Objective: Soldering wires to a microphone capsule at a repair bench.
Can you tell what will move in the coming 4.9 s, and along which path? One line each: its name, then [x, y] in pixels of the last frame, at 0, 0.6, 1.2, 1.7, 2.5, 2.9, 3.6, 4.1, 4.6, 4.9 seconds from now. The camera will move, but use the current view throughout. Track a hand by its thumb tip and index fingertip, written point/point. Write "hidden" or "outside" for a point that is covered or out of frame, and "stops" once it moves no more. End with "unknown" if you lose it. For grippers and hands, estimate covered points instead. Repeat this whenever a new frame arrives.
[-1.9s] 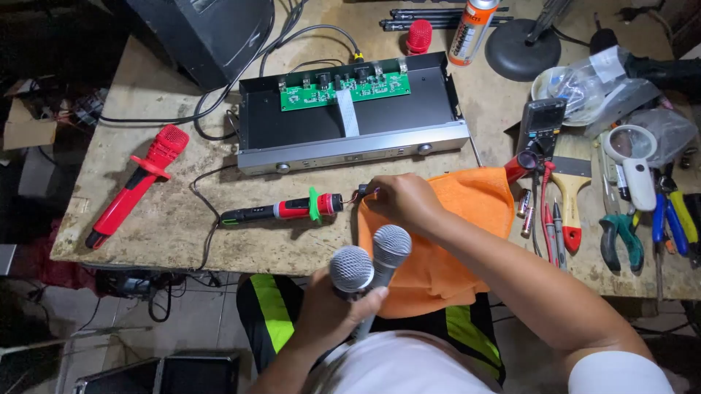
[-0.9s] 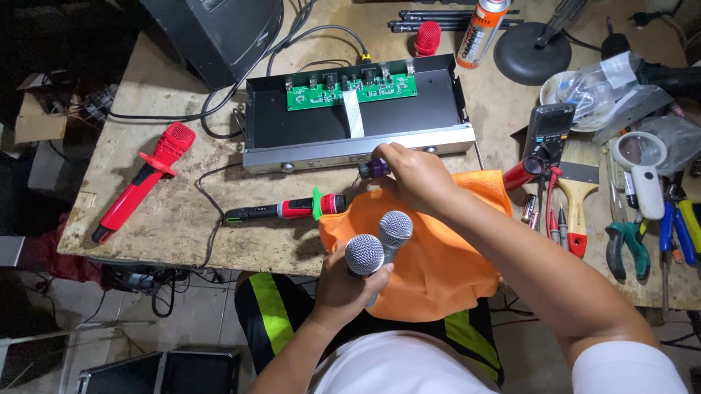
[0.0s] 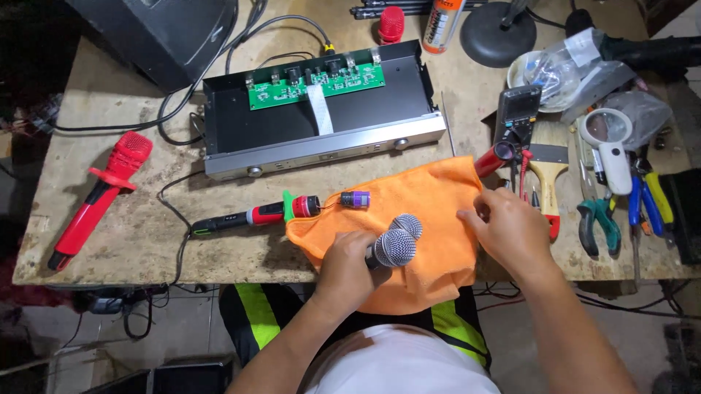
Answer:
orange cloth: [405, 224] [418, 232] stops
grey microphone with silver grille: [401, 232] [398, 216] [424, 240] [472, 236] [432, 247] [403, 263] [390, 217] [396, 219] [401, 217] [404, 223]
dark microphone body: [371, 257] [372, 240] [392, 228] [411, 214] [406, 204] stops
silver mesh microphone grille: [395, 247] [395, 229] [404, 201] [428, 189] [418, 180] stops
left hand: [392, 268]/[377, 255] [386, 254]/[373, 246] [430, 249]/[413, 240] [421, 222]/[407, 209] [417, 272]/[416, 248] [419, 283]/[406, 269] [389, 244]/[380, 218] [403, 243]/[392, 217] [411, 233]/[410, 203] [409, 239]/[412, 207]
right hand: [463, 213]/[479, 214] [467, 209]/[485, 184] [429, 246]/[419, 234] [471, 215]/[454, 229] [423, 259]/[440, 233] [418, 273]/[406, 259] [420, 243]/[410, 166] [430, 237]/[406, 198] [438, 220]/[422, 204] [432, 239]/[415, 197]

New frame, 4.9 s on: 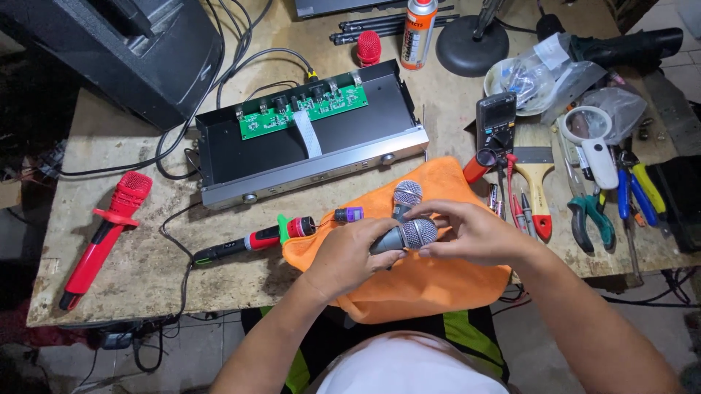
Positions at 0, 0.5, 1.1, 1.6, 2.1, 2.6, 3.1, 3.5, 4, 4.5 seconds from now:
grey microphone with silver grille: [394, 239] [393, 239] [395, 247] [405, 256] [410, 255] [409, 253] [423, 259] [425, 260] [412, 261] [400, 271]
left hand: [400, 255]/[401, 223] [400, 258]/[402, 226] [407, 266]/[403, 234] [405, 275]/[406, 242] [413, 269]/[410, 238] [413, 266]/[409, 235] [427, 270]/[426, 241] [429, 273]/[429, 242] [415, 270]/[411, 240] [405, 291]/[398, 262]
right hand: [423, 252]/[403, 213] [415, 229]/[408, 236] [434, 255]/[416, 226] [426, 262]/[410, 235] [443, 271]/[434, 212] [443, 242]/[430, 226] [458, 254]/[450, 218] [469, 243]/[457, 260] [434, 273]/[423, 237] [410, 266]/[407, 247]

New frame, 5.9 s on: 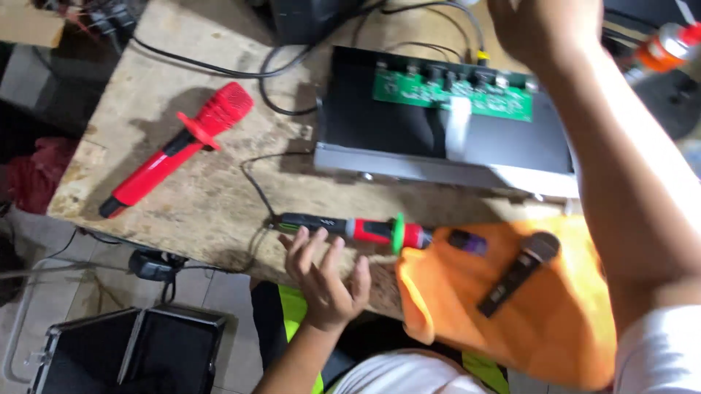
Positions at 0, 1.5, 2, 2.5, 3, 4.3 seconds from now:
dark microphone body: [507, 285] [466, 311] [468, 315] [469, 322] [470, 320] [474, 333]
silver mesh microphone grille: [541, 247] [518, 317] [526, 326] [527, 332] [537, 331] [613, 292]
left hand: [361, 262]/[340, 243] [483, 345]/[482, 317] [494, 355]/[485, 325] [499, 364]/[486, 337] [508, 355]/[493, 337] [495, 366]/[516, 335]
right hand: [507, 18]/[540, 7] [550, 339]/[533, 309] [547, 359]/[533, 325] [537, 359]/[523, 337] [540, 353]/[530, 325] [521, 375]/[528, 328]

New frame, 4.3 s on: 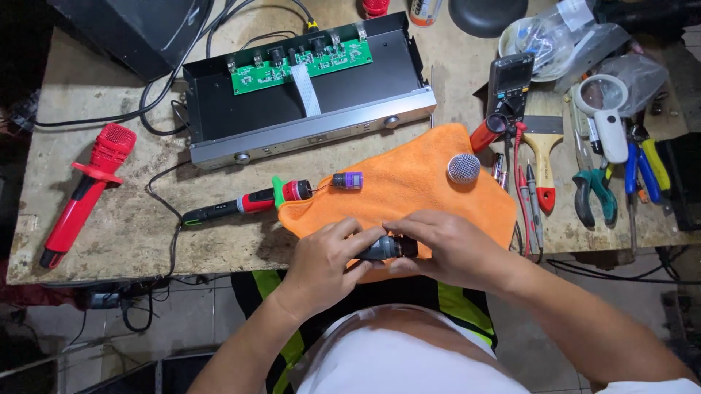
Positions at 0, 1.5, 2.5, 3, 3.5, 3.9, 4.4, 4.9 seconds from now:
dark microphone body: [370, 248] [382, 291] [382, 334] [363, 286] [342, 228] [350, 226] [354, 232] [339, 234]
green and maroon microphone capsule: [403, 246] [412, 287] [414, 329] [415, 270] [383, 213] [384, 214] [391, 201] [399, 206]
left hand: [374, 263]/[381, 231] [386, 304]/[392, 271] [395, 349]/[391, 312] [376, 301]/[372, 269] [363, 229]/[359, 218] [376, 226]/[368, 215] [377, 239]/[369, 215] [375, 226]/[369, 206]
right hand: [395, 262]/[390, 221] [400, 303]/[395, 289] [404, 348]/[397, 321] [412, 285]/[403, 265] [384, 226]/[374, 203] [382, 221]/[381, 205] [392, 212]/[388, 196] [408, 208]/[383, 191]

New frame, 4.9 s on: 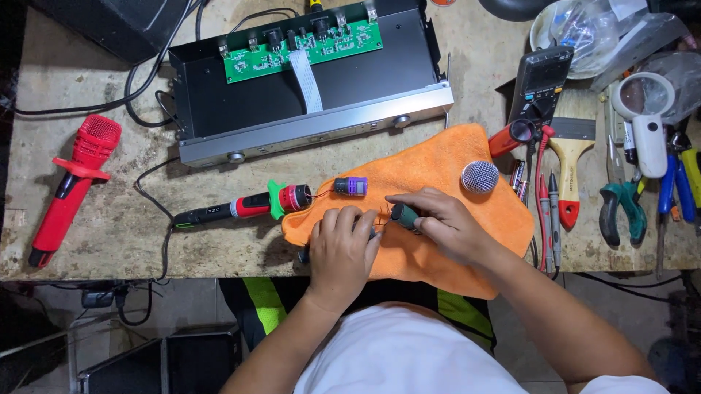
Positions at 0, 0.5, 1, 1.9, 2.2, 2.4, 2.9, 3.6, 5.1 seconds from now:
left hand: [379, 235]/[373, 215] [387, 226]/[386, 224] [375, 225]/[373, 228] [376, 230]/[376, 228] [382, 230]/[381, 227] [382, 229]/[381, 228] [382, 229]/[382, 231] [384, 231]/[382, 230] [376, 239]/[377, 214]
right hand: [416, 220]/[390, 199] [419, 218]/[384, 207] [432, 209]/[396, 199] [411, 209]/[405, 189] [400, 229]/[395, 220] [396, 227]/[396, 222] [396, 225]/[397, 221] [393, 230]/[396, 226] [379, 226]/[383, 218]

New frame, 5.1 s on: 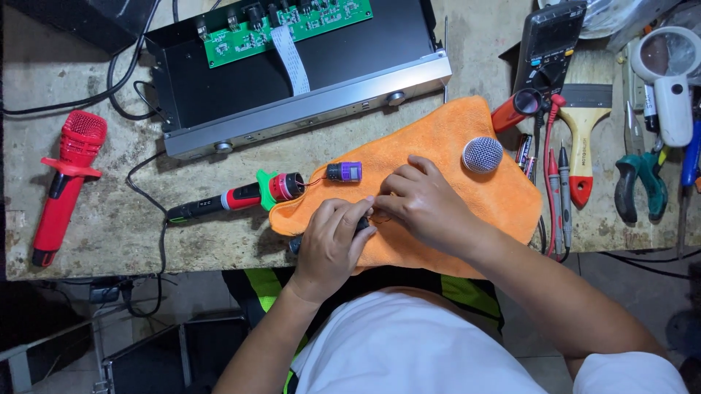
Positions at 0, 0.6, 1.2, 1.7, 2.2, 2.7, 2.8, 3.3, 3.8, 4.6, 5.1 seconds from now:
dark microphone body: [331, 233] [330, 235] [331, 234] [332, 234] [345, 243] [353, 246] [352, 243] [340, 244] [329, 230] [323, 231] [320, 230]
soldering iron: hidden hidden hidden hidden hidden outside outside outside [527, 243] [467, 189] [461, 202]
left hand: [373, 226]/[372, 199] [372, 216]/[378, 206] [368, 218]/[372, 220] [371, 217]/[379, 213] [386, 221]/[389, 216] [388, 218]/[387, 217] [388, 216]/[387, 214] [382, 222]/[379, 222] [367, 210]/[367, 213] [356, 204]/[359, 206] [356, 204]/[357, 207]
right hand: [376, 211]/[380, 203] [393, 206]/[395, 202] [384, 214]/[385, 207] [395, 206]/[399, 201] [479, 211]/[481, 201] outside outside outside [536, 258]/[550, 238] [483, 186]/[489, 177] [456, 196]/[466, 196]

